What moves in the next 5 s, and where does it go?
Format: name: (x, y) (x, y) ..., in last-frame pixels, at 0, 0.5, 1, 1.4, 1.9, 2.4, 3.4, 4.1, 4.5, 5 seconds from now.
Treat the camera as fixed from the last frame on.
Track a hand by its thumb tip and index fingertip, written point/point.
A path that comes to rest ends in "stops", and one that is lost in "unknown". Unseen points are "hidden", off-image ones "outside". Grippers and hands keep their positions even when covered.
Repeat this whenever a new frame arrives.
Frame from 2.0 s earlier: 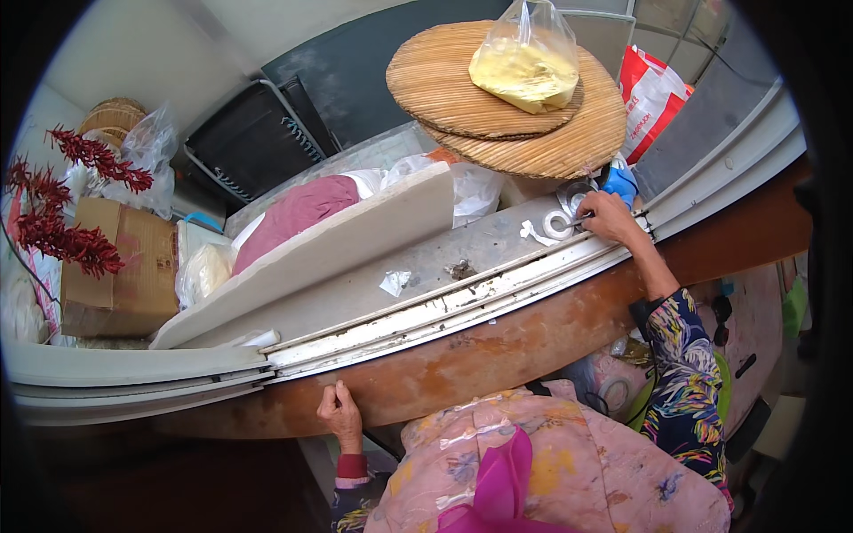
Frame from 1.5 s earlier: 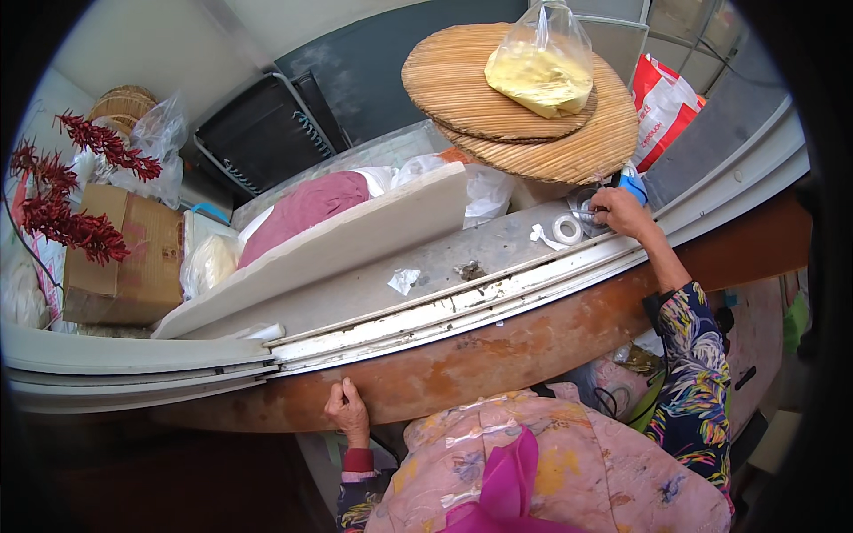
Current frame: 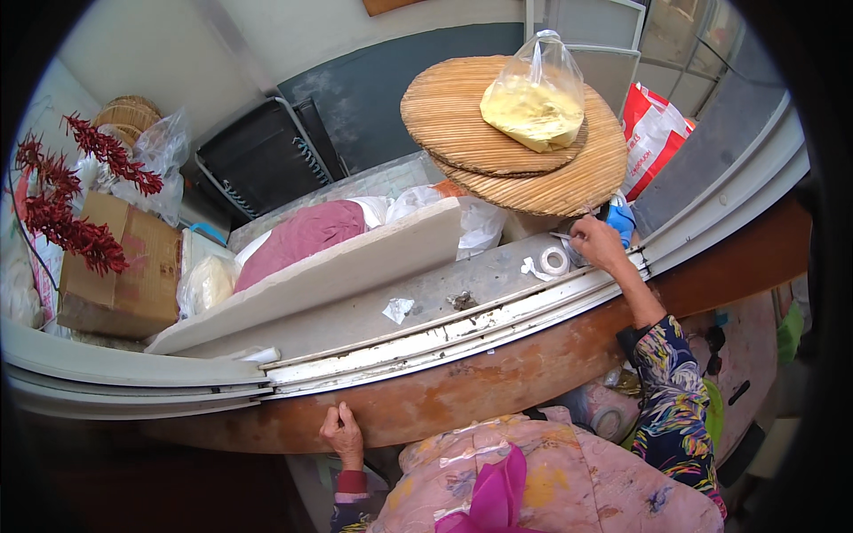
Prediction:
left hand: (340, 404)/(341, 421) (340, 402)/(341, 420) (340, 403)/(340, 420) (340, 403)/(340, 421) (340, 404)/(340, 421) (339, 401)/(341, 417) (297, 422)/(301, 429) (299, 418)/(301, 430) (301, 421)/(302, 433) (305, 422)/(305, 435)
right hand: (573, 241)/(576, 236) (614, 218)/(610, 208) (617, 222)/(612, 210) (586, 242)/(585, 232) (582, 245)/(580, 239) (568, 254)/(567, 252) (561, 217)/(556, 217) (557, 255)/(566, 250) (554, 270)/(561, 266) (549, 273)/(554, 267)

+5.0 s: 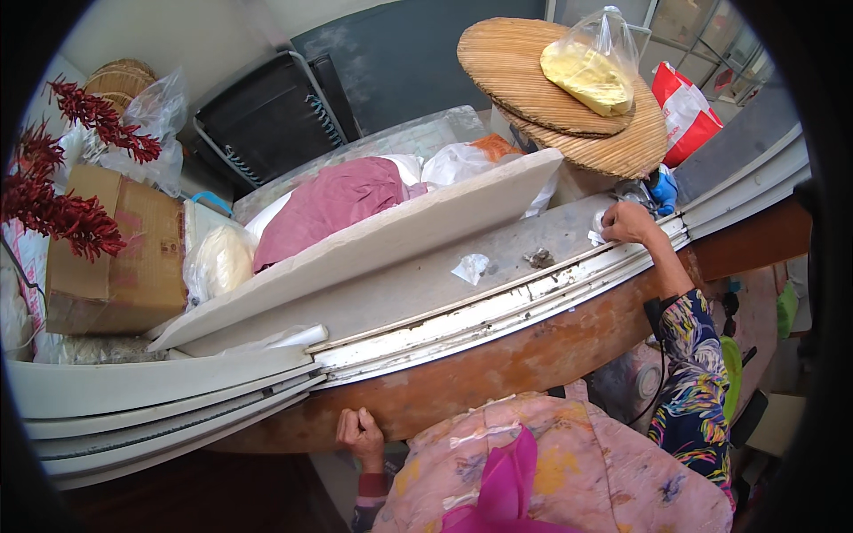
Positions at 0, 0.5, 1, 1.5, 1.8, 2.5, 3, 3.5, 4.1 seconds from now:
small dirty gray rag: (538, 259) (538, 259) (537, 254) (558, 230) (569, 229) (560, 226) (561, 246) stops
right hand: (605, 233)/(607, 228) (601, 237)/(608, 226) (544, 261)/(548, 250) (558, 215)/(558, 220) (577, 220)/(572, 226) (564, 219)/(564, 220) (599, 229)/(604, 228) (594, 226)/(602, 223) (576, 224)/(577, 222)

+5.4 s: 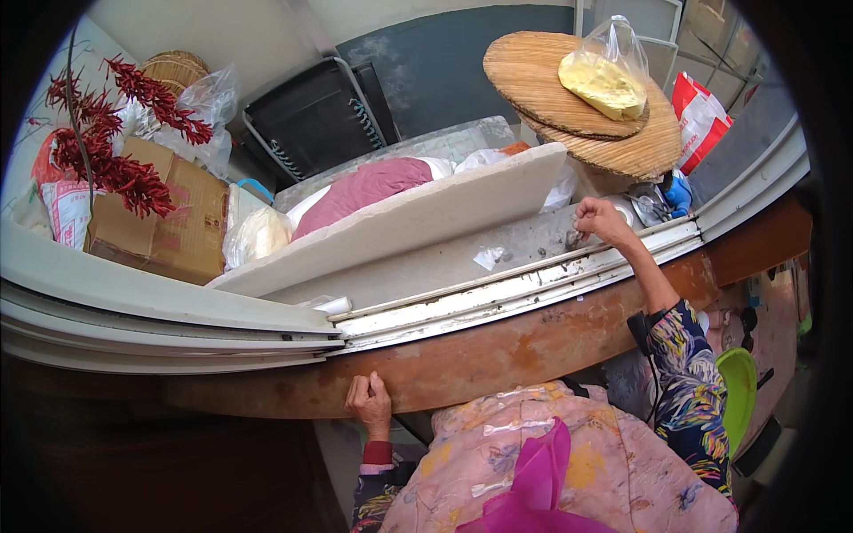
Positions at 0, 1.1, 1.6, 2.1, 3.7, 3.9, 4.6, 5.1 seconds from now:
small dirty gray rag: (576, 235) (579, 238) (584, 223) (547, 240) (393, 297) (402, 289) (497, 267) (504, 269)
white tape roll: (622, 216) (622, 216) (622, 216) (622, 216) (622, 216) (622, 216) (622, 216) (606, 226)
left hand: (372, 374)/(371, 392) (374, 376)/(372, 395) (375, 378)/(374, 397) (377, 378)/(376, 394) (373, 385)/(368, 399) (369, 386)/(366, 401) (336, 388)/(341, 401) (319, 377)/(326, 386)
right hand: (575, 224)/(578, 221) (583, 242)/(585, 236) (587, 232)/(588, 225) (547, 234)/(548, 234) (409, 294)/(411, 297) (417, 283)/(419, 284) (498, 264)/(495, 263) (593, 236)/(599, 231)

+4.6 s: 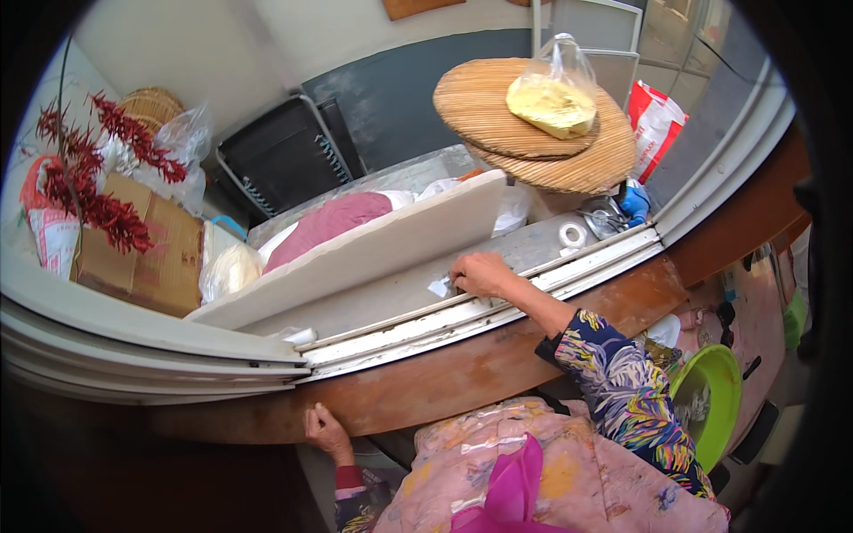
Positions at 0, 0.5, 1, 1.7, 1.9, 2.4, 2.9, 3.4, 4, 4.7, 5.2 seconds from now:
small dirty gray rag: (454, 284) (460, 285) (460, 285) (460, 285) (460, 285) (459, 286) (456, 271) (483, 261) (493, 268) (498, 261) (524, 244)
left hand: (317, 404)/(322, 417) (301, 395)/(309, 404) (298, 398)/(303, 405) (296, 397)/(303, 405) (329, 374)/(334, 386) (438, 294)/(435, 281) (451, 276)/(443, 270) (478, 260)/(470, 255) (479, 262)/(478, 256) (487, 263)/(493, 255) (511, 245)/(512, 236)
right hand: (459, 280)/(457, 279) (552, 245)/(558, 240) (565, 239)/(562, 237) (598, 259)/(598, 239) (632, 264)/(637, 248) (642, 268)/(646, 258) (638, 271)/(641, 265) (641, 273)/(641, 268) (641, 277)/(642, 272) stops

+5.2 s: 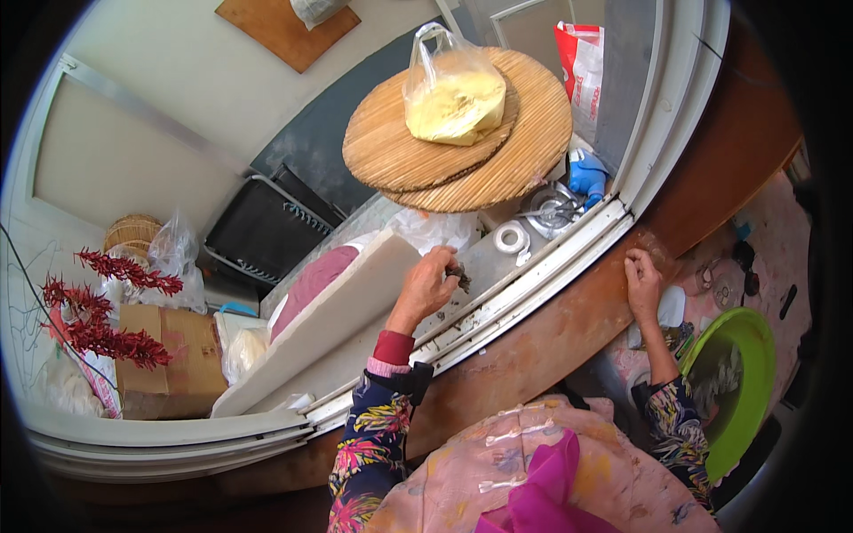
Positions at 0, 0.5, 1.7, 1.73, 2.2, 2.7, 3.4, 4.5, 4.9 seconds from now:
small dirty gray rag: (457, 276) (479, 259) hidden hidden hidden hidden (396, 354) (618, 201) (608, 204)
left hand: (454, 276)/(453, 266) (482, 257)/(480, 248) (596, 202)/(595, 203) (596, 203)/(595, 204) (570, 227)/(569, 226) (514, 275)/(511, 274) (387, 355)/(387, 355) (613, 197)/(613, 192) (605, 215)/(611, 205)

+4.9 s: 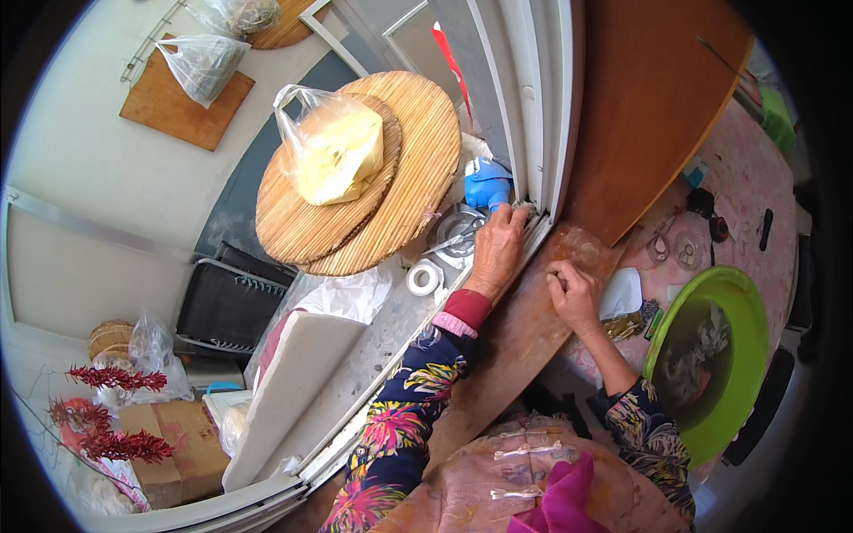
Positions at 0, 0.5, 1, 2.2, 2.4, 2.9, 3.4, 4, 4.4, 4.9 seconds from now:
left hand: (520, 224)/(523, 212) (519, 214)/(521, 210) (520, 230)/(532, 210) (521, 219)/(518, 220) (517, 224)/(515, 223) (518, 220)/(517, 219) (502, 237)/(500, 239) (516, 212)/(517, 212) stops

